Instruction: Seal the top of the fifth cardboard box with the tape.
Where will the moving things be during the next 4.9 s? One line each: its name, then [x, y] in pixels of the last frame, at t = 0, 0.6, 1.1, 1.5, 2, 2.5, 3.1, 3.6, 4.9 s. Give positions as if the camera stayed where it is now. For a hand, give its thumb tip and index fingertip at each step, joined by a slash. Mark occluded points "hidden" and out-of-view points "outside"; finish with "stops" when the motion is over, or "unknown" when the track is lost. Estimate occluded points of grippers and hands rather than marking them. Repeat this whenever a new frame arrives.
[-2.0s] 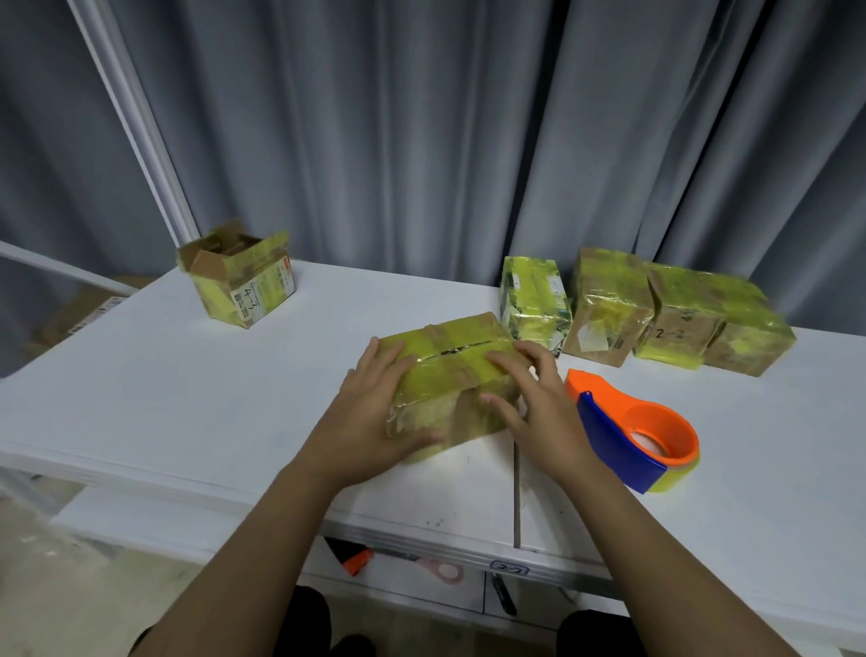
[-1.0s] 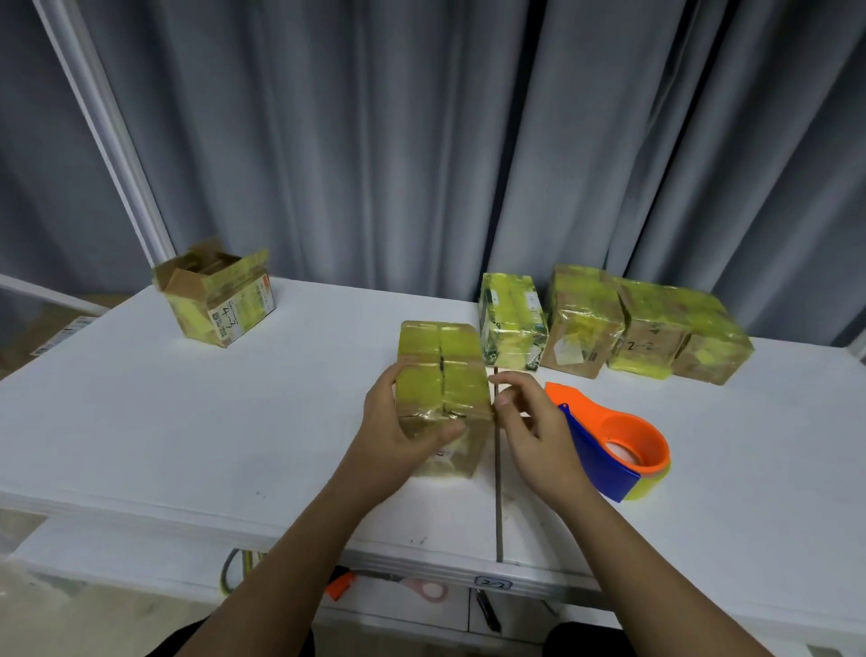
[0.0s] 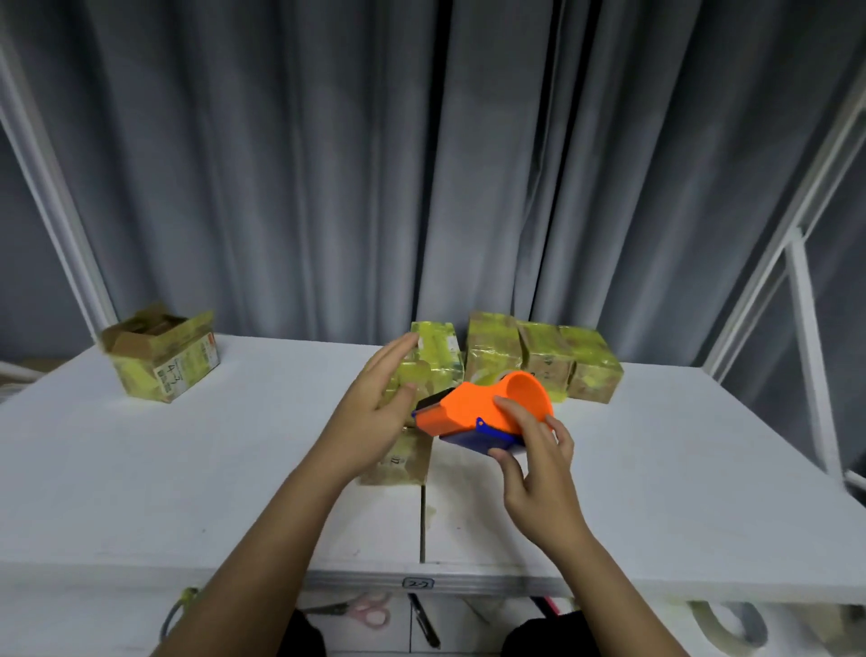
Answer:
orange and blue tape dispenser: [487, 412] [449, 442] [439, 443] [465, 437] [434, 437] [434, 455] [437, 481] [472, 444] [449, 405]
left hand: [410, 377]/[424, 331] [386, 364]/[387, 376] [370, 392]/[373, 403] [388, 374]/[388, 386] [402, 344]/[393, 379] [380, 354]/[374, 380] [328, 355]/[330, 377] [361, 354]/[360, 373] [339, 400]/[344, 417]
right hand: [501, 448]/[497, 401] [464, 457]/[458, 404] [435, 483]/[448, 412] [444, 460]/[461, 389] [431, 487]/[449, 398] [472, 404]/[432, 411] [446, 450]/[431, 441] [483, 425]/[477, 411] [433, 387]/[448, 378]

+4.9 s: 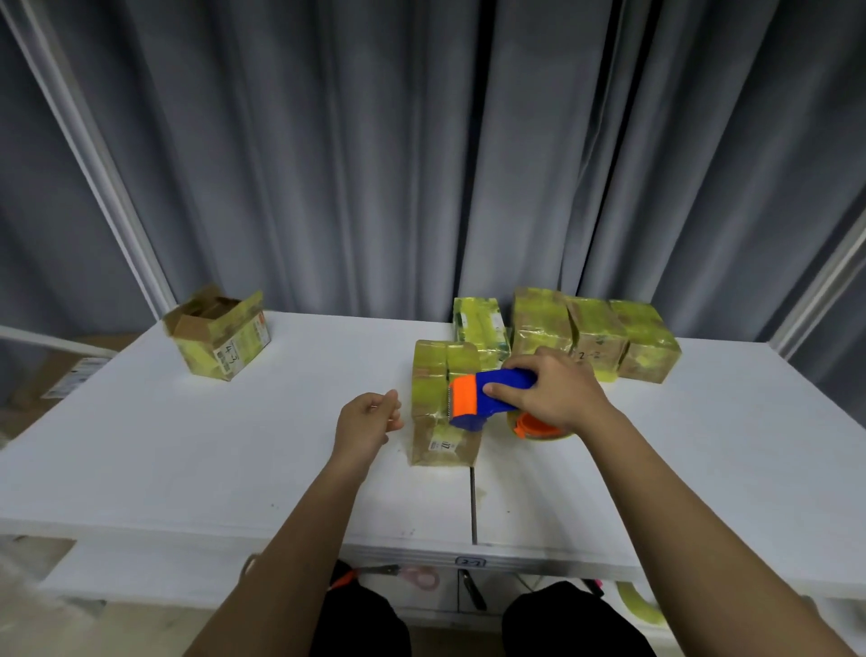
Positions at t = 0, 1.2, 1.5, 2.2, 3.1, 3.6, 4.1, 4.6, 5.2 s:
orange and blue tape dispenser: [506, 402] [499, 403] [499, 404] [512, 413] [594, 432] [596, 422] [582, 434] [576, 451] [579, 460]
left hand: [393, 390]/[398, 407] [410, 405]/[414, 428] [419, 417]/[418, 441] [442, 377]/[443, 366] [460, 400]/[451, 372] [468, 403]/[452, 371] [480, 399]/[456, 379] [476, 395]/[463, 370] [483, 404]/[468, 367]
right hand: [487, 382]/[500, 369] [474, 383]/[493, 378] [473, 388]/[489, 378] [487, 386]/[491, 382] [570, 404]/[573, 403] [573, 391]/[572, 387] [560, 414]/[565, 399] [558, 422]/[558, 419] [556, 434]/[551, 427]

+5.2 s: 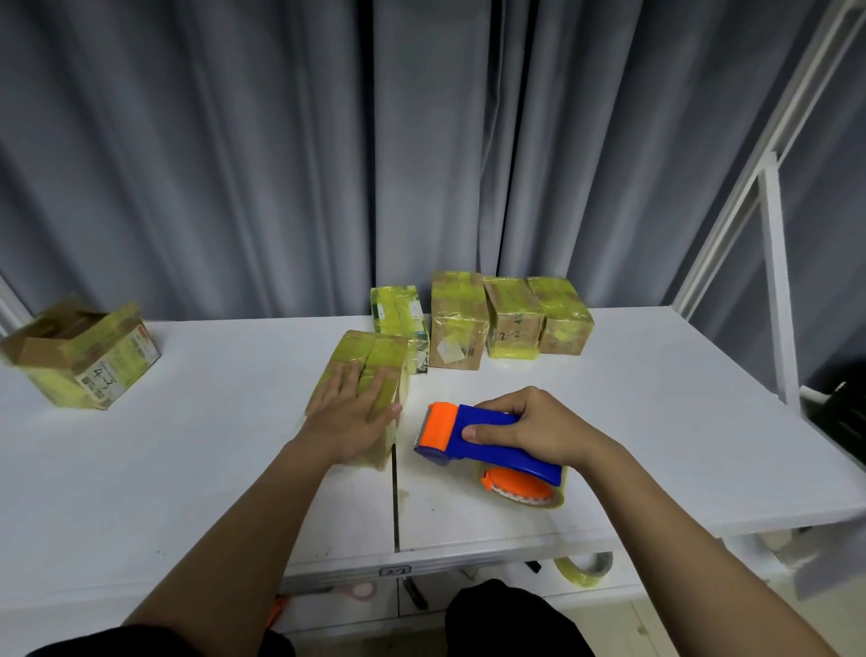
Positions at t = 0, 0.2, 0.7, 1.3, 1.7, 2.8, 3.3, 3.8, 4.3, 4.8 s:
closed cardboard box with yellow tape: [360, 397] [361, 396] [357, 393] [358, 397] [360, 398] [348, 400] [341, 393] stops
orange and blue tape dispenser: [492, 450] [493, 446] [454, 432] [484, 426] stops
left hand: [396, 401]/[380, 362] [400, 402]/[382, 363] [398, 402]/[378, 364] [363, 387]/[363, 361] [362, 404]/[362, 385] [272, 379]/[296, 353] [298, 378]/[318, 354] [339, 407]/[329, 374] [333, 398]/[329, 375] [353, 424]/[330, 379]
right hand: [465, 427]/[464, 419] [454, 430]/[459, 412] [418, 414]/[439, 415] [452, 435]/[459, 404] [409, 413]/[395, 402] [386, 381]/[369, 358] [371, 381]/[349, 373] [343, 410]/[350, 375] [337, 418]/[347, 378] [342, 445]/[348, 378]

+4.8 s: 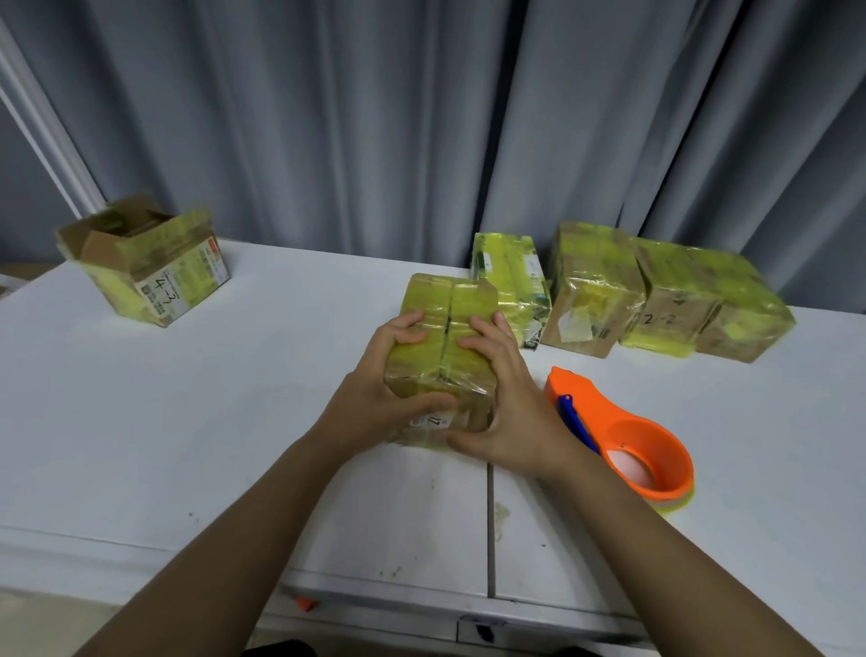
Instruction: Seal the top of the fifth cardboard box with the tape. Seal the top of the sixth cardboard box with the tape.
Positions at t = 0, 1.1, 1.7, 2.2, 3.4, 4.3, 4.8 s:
closed cardboard box with yellow tape: [442, 359] [447, 357] [446, 359] [384, 305] [434, 267] stops
cardboard box labeled 4-3: [146, 264] [146, 264] [146, 264] [146, 264] [143, 247] [420, 415] [439, 403]
left hand: [457, 404]/[429, 335] [407, 355]/[416, 356] [443, 372]/[424, 335] [422, 337]/[365, 283] [144, 269]/[129, 253] [372, 430]/[375, 433] [399, 412]/[393, 408]
right hand: [435, 430]/[453, 338] [454, 401]/[513, 347] [500, 445]/[501, 365] [504, 366]/[501, 306] [302, 274]/[287, 248] [466, 460]/[467, 374] [484, 426]/[480, 388]

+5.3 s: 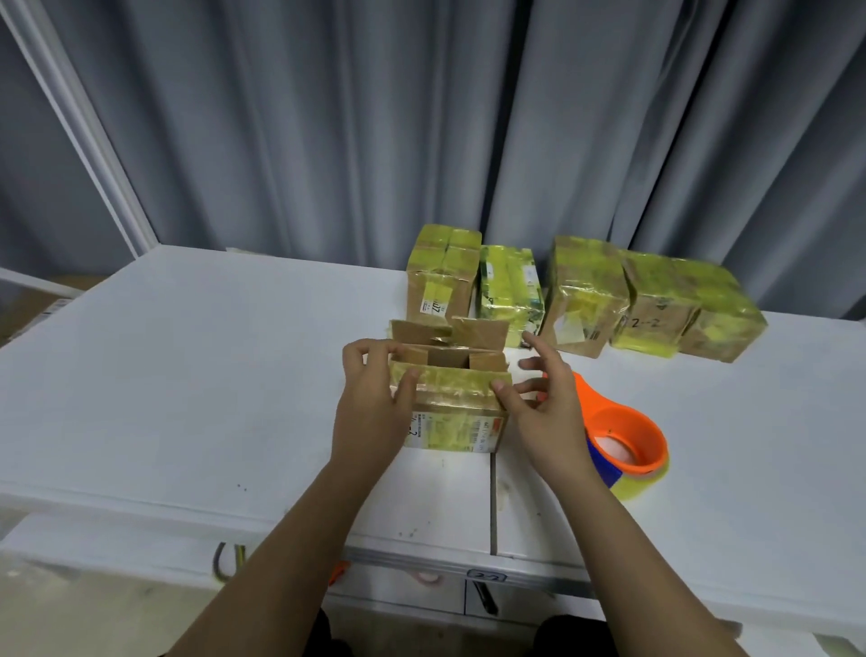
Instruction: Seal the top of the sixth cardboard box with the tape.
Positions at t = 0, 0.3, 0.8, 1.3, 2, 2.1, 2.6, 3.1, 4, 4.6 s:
orange and blue tape dispenser: [617, 435] [617, 435] [617, 435] [617, 435] [613, 429] [603, 422] [588, 355] [541, 338] [542, 343] [556, 361]
cardboard box labeled 4-3: [451, 393] [455, 392] [455, 398] [451, 400] [454, 404] [453, 404] [461, 405] [451, 412] stops
left hand: [410, 364]/[401, 349] [407, 375]/[403, 340] [414, 374]/[414, 351] [439, 361]/[417, 359] [444, 355]/[418, 359] [443, 355]/[418, 359] [427, 343]/[421, 355] [463, 332]/[490, 288] [479, 302]/[489, 308] [502, 303]/[502, 312]
right hand: [496, 380]/[518, 334] [491, 384]/[510, 314] [493, 385]/[491, 360] [492, 370]/[490, 377] [545, 381]/[547, 365] [548, 404]/[585, 386] [591, 385]/[594, 332] [558, 373]/[562, 314] [561, 367]/[566, 308] [545, 393]/[576, 323]

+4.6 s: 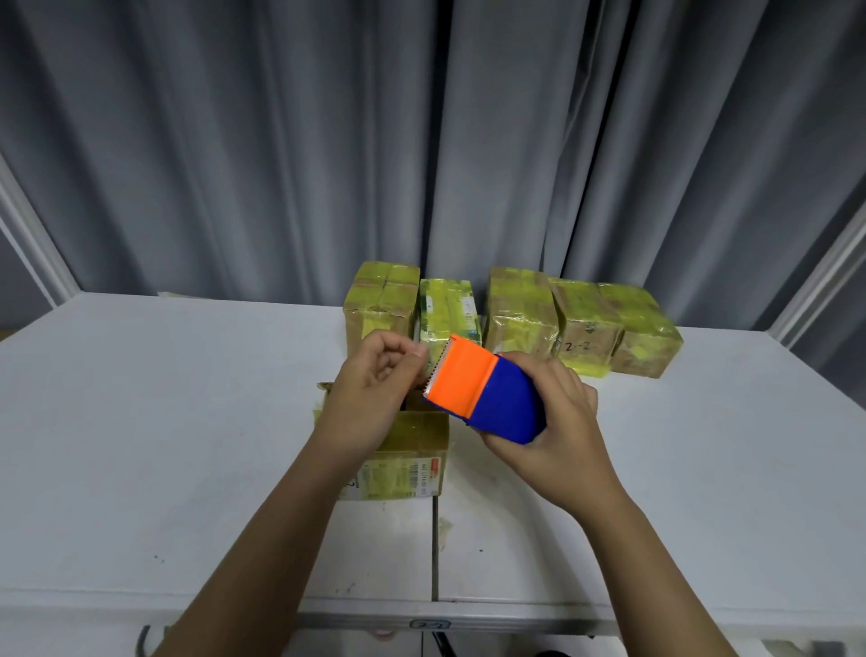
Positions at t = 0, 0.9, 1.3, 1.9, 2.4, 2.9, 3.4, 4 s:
orange and blue tape dispenser: [492, 392] [470, 544] [479, 584] [533, 459] [519, 374] [498, 373] [478, 358] [461, 348]
left hand: [421, 343]/[421, 352] [375, 400]/[370, 423] [319, 376]/[311, 401] [282, 394]/[246, 351] [342, 419]/[292, 348] [338, 421]/[302, 361] [335, 421]/[300, 364] [339, 419]/[288, 348]
right hand: [470, 430]/[494, 358] [451, 580]/[475, 445] [453, 589]/[476, 439] [507, 419]/[525, 377] [478, 331]/[502, 337] [455, 337]/[481, 347] [435, 322]/[461, 332] [422, 301]/[442, 328]

